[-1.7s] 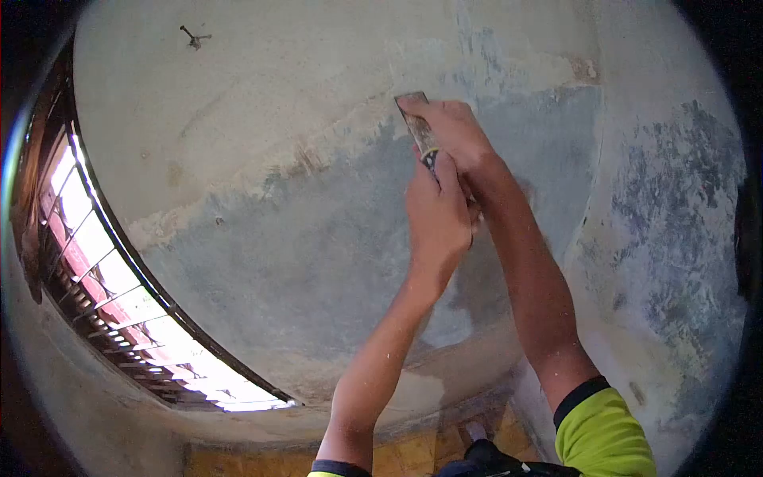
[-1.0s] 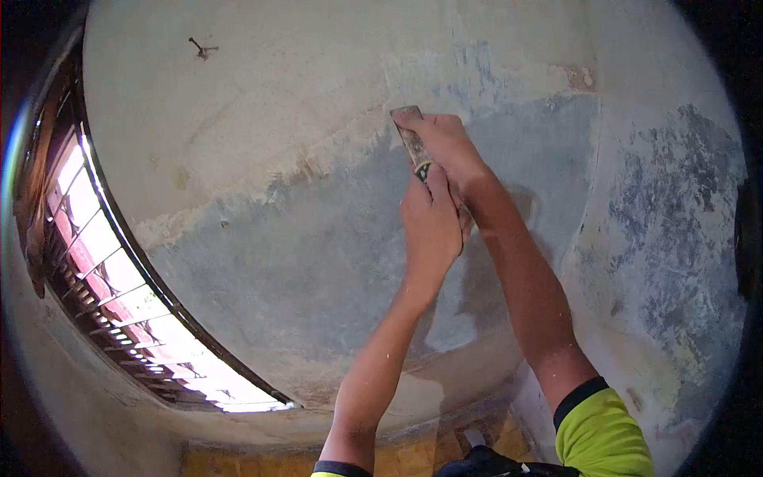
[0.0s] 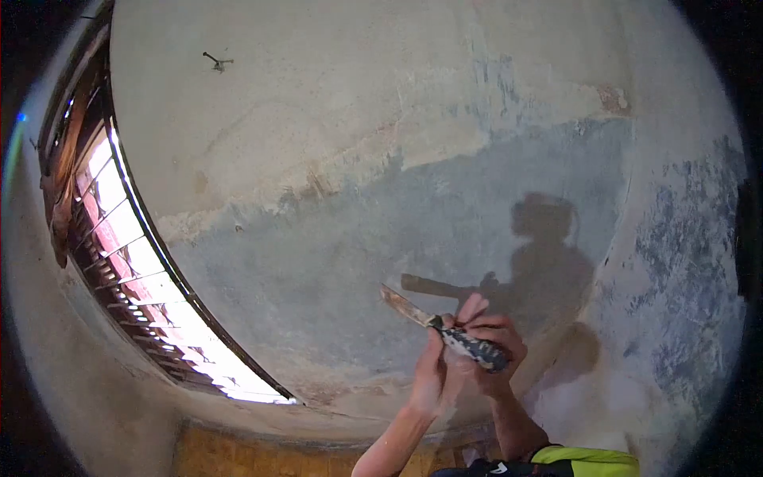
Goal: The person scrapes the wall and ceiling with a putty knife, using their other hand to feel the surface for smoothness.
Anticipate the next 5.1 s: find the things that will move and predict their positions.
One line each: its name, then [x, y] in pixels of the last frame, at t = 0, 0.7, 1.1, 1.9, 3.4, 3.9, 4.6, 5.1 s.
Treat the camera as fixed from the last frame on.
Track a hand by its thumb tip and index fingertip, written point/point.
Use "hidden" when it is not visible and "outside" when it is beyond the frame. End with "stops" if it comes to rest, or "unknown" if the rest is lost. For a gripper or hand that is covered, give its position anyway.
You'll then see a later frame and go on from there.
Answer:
putty knife with paint-stained black handle: [441, 326] [481, 112] [484, 116] [521, 177] [485, 160] [482, 228] [476, 280] [438, 180]
left hand: [429, 327]/[455, 322] [400, 434]/[408, 419] [398, 451]/[405, 443] [388, 454]/[397, 448] [391, 466]/[398, 458] outside/[361, 474] [382, 427]/[391, 421] [386, 400]/[397, 401]
right hand: [457, 359]/[470, 332] [536, 78]/[509, 112] [550, 82]/[533, 119] [562, 156]/[547, 157] [504, 115]/[490, 155] [403, 404]/[408, 382] [472, 309]/[496, 281] [441, 222]/[423, 167]

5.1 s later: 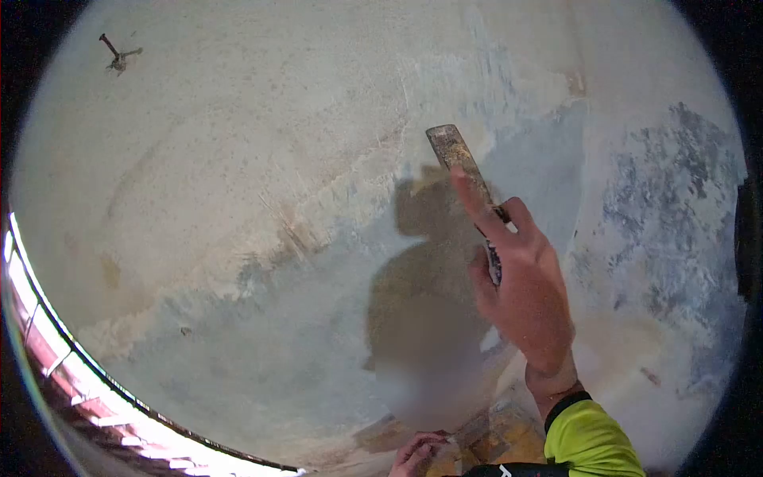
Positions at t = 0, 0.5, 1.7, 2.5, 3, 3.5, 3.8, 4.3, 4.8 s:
putty knife with paint-stained black handle: [479, 200] [451, 197] [452, 248] [456, 193] [472, 207] [460, 281] [428, 399] [500, 442] [554, 466]
left hand: [426, 448]/[435, 443] [392, 454]/[409, 449] [478, 272]/[501, 297] [492, 221]/[505, 249] [514, 237]/[522, 258] [477, 308]/[492, 323] [446, 415]/[452, 400] [467, 474]/[470, 472] [533, 454]/[534, 453]
right hand: [487, 253]/[461, 186] [479, 262]/[443, 174] [427, 180]/[431, 211] [410, 117]/[421, 155] [422, 140]/[431, 179] [430, 248]/[444, 256] [466, 438]/[468, 394] outside/[490, 456] [544, 474]/[552, 458]

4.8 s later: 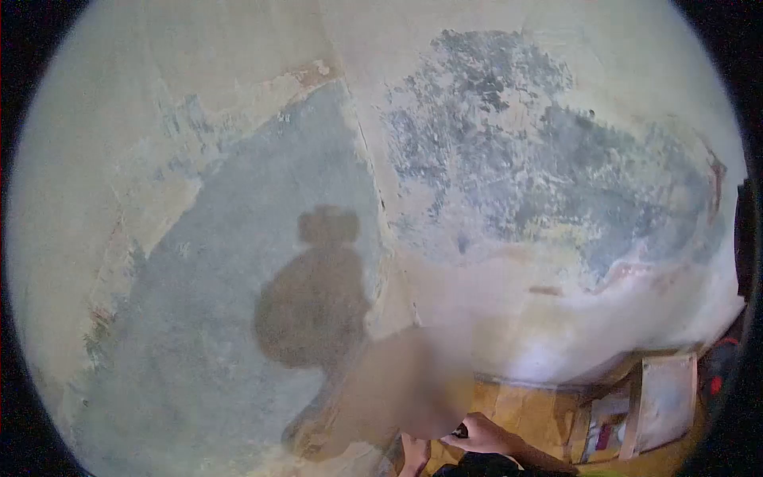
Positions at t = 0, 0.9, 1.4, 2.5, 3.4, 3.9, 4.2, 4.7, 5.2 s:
putty knife with paint-stained black handle: [451, 426] [409, 265] [307, 109] [319, 103] [314, 94] [321, 96] [315, 91] [298, 91] [311, 80]
left hand: [432, 418]/[436, 416] [390, 367]/[397, 366] [358, 341]/[369, 338] [355, 362]/[364, 360] [365, 363]/[375, 359] [366, 365]/[378, 361] [373, 361]/[383, 358] [373, 373]/[381, 367] [382, 373]/[388, 366]
right hand: [442, 437]/[444, 418] [396, 293]/[392, 286] [315, 169]/[309, 137] [313, 147]/[316, 119] [306, 138]/[309, 116] [321, 140]/[320, 121] [303, 126]/[308, 107] [280, 128]/[290, 111] [291, 119]/[300, 104]

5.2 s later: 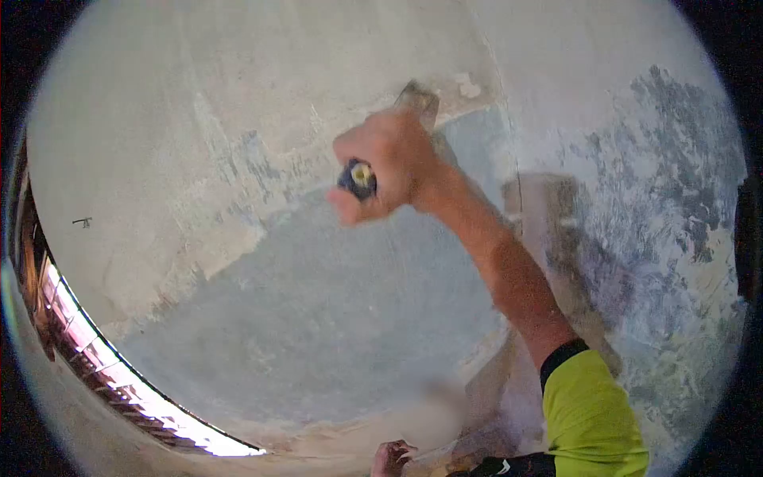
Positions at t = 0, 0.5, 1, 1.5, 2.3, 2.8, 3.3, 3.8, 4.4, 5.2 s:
putty knife with paint-stained black handle: [387, 140] [394, 142] [394, 174] [406, 407] [428, 346] [439, 308] [439, 152] [433, 147] [422, 131] [420, 151]
left hand: [385, 448]/[399, 444] [392, 449]/[406, 441] [403, 452]/[414, 447] outside outside [376, 418]/[371, 394] [366, 407]/[364, 396] [360, 437]/[367, 430] [369, 462]/[381, 456] outside/[392, 469]
right hand: [330, 216]/[365, 180] [330, 217]/[370, 178] [356, 269]/[376, 214] [387, 470]/[382, 432] outside [443, 349]/[457, 317] [445, 161]/[457, 152] [440, 161]/[454, 150] [427, 157]/[446, 148] [423, 175]/[440, 155]

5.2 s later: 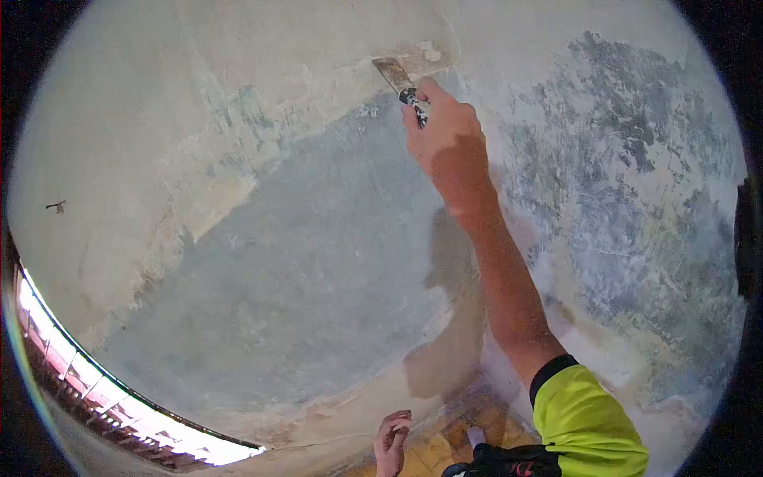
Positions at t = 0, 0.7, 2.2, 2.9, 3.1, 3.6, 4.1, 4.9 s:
putty knife with paint-stained black handle: [405, 93] [400, 266] [339, 417] [213, 333] [173, 290] [166, 290] [165, 293] [164, 300]
left hand: [406, 430]/[409, 419] [386, 471]/[384, 469] [363, 437]/[369, 427] [254, 433]/[268, 426] [247, 437]/[264, 432] [227, 439]/[246, 436] [235, 443]/[250, 440] [241, 440]/[254, 439]
right hand: [409, 110]/[421, 96] [399, 263]/[403, 255] [341, 433]/[345, 412] [224, 363]/[210, 339] [188, 324]/[175, 299] [178, 324]/[171, 300] [174, 320]/[165, 297] [174, 326]/[165, 304]

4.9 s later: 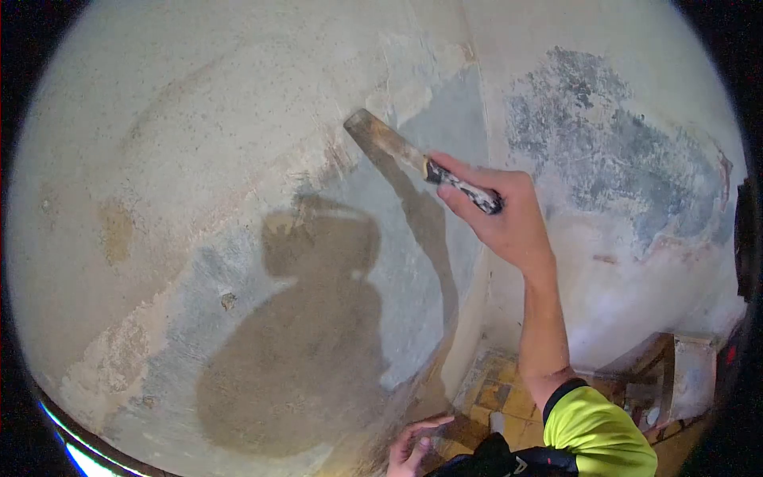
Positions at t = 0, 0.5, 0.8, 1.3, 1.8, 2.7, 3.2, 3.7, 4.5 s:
putty knife with paint-stained black handle: [423, 166] [435, 172] [437, 165] [442, 157] [459, 154] [492, 365] [548, 366] [616, 288] [617, 292]
left hand: [425, 439]/[434, 427] [419, 430]/[419, 415] [392, 399]/[387, 395] [387, 388]/[393, 389] [403, 409]/[409, 410] [457, 437]/[455, 433] [509, 377]/[510, 373] [553, 301]/[550, 303] [574, 254]/[571, 258]
right hand: [455, 192]/[451, 156] [467, 191]/[459, 158] [463, 185]/[458, 156] [470, 173]/[475, 144] [479, 174]/[486, 148] [496, 375]/[498, 378] [553, 369]/[558, 367] [617, 285]/[618, 286] [616, 290]/[620, 296]

